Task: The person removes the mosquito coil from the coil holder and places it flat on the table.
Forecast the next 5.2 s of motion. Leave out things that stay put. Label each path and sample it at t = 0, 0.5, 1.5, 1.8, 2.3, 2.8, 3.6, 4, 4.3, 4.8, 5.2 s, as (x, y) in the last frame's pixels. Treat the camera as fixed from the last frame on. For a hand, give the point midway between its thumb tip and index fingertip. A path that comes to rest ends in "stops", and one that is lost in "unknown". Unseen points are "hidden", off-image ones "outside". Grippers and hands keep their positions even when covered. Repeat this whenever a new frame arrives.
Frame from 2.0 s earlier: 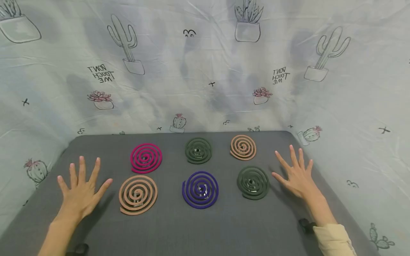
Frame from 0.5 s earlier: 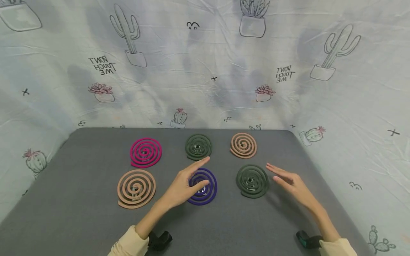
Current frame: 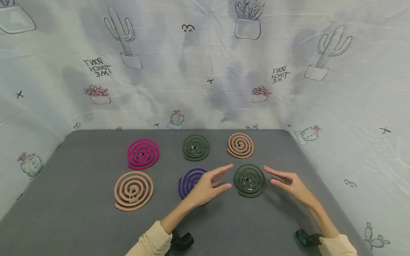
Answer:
green mosquito coil: (250, 181) (250, 181) (250, 181) (249, 181) (249, 181) (249, 181) (250, 181) (253, 181) (256, 183) (262, 185) (266, 185)
left hand: (230, 177) (238, 179) (235, 179) (235, 179) (237, 180) (237, 180) (238, 180) (241, 181) (244, 182) (251, 185) (254, 184)
right hand: (267, 176) (266, 180) (260, 179) (260, 178) (261, 180) (261, 181) (262, 180) (265, 181) (269, 182) (275, 185) (278, 186)

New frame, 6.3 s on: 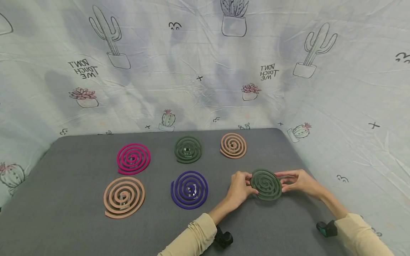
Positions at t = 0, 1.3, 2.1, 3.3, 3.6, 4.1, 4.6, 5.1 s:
green mosquito coil: (265, 185) (266, 188) (266, 190) (266, 190) (267, 190) (267, 191) (263, 193) (263, 193)
left hand: (254, 186) (255, 191) (256, 196) (254, 195) (254, 195) (254, 189) (241, 154) (226, 142)
right hand: (278, 184) (278, 188) (278, 189) (278, 189) (278, 189) (278, 189) (277, 169) (255, 152)

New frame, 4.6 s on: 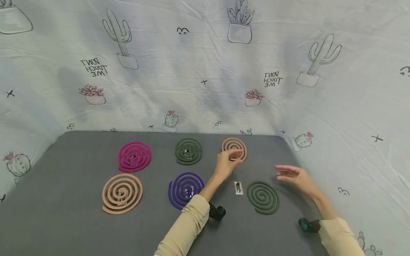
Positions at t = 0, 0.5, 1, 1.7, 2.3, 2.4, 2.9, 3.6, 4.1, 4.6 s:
tan mosquito coil: (234, 150) (234, 150) (234, 150) (233, 151) (234, 150) (233, 150) (234, 148) (236, 146) (240, 149) (243, 153)
left hand: (241, 156) (227, 145) (223, 145) (220, 147) (220, 148) (221, 148) (221, 147) (223, 146) (227, 150) (231, 153)
right hand: (277, 174) (255, 156) (246, 152) (243, 152) (244, 151) (244, 152) (244, 150) (245, 149) (250, 152) (254, 155)

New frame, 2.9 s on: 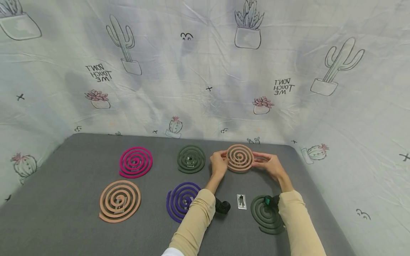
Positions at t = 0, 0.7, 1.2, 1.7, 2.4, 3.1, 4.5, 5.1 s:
tan mosquito coil: (240, 158) (241, 155) (245, 160) (249, 164) (255, 166) (261, 168) (263, 173) (262, 174)
left hand: (226, 155) (228, 155) (232, 159) (236, 163) (242, 166) (248, 167) (250, 172) (250, 175)
right hand: (251, 159) (252, 158) (257, 163) (261, 166) (268, 168) (274, 170) (277, 176) (276, 178)

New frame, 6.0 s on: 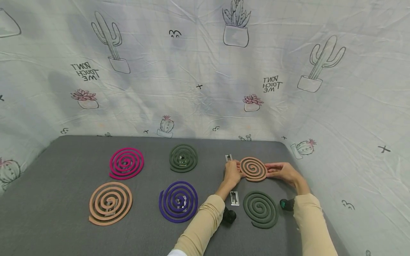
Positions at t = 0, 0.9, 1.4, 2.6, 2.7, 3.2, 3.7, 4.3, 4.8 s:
left hand: (242, 171) (241, 170) (242, 170) (230, 188) (214, 193) (162, 191) (162, 187) stops
right hand: (265, 172) (265, 171) (265, 171) (263, 190) (256, 200) (213, 219) (196, 212) (190, 205) (190, 205)

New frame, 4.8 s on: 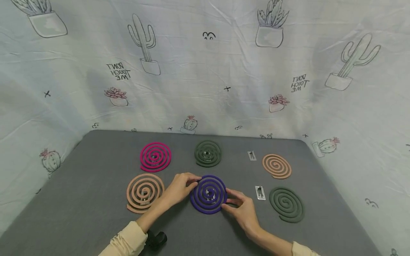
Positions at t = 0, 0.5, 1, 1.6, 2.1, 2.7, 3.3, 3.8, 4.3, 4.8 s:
purple mosquito coil: (209, 194) (208, 195) (208, 193) (213, 193) (217, 194) (221, 193) (228, 195) (233, 197) (237, 197) (240, 196)
left hand: (197, 182) (196, 184) (196, 182) (199, 185) (201, 189) (206, 189) (212, 194) (217, 197) (222, 198) (225, 197)
right hand: (221, 200) (221, 201) (222, 199) (225, 198) (230, 198) (233, 195) (240, 197) (246, 200) (251, 200) (254, 199)

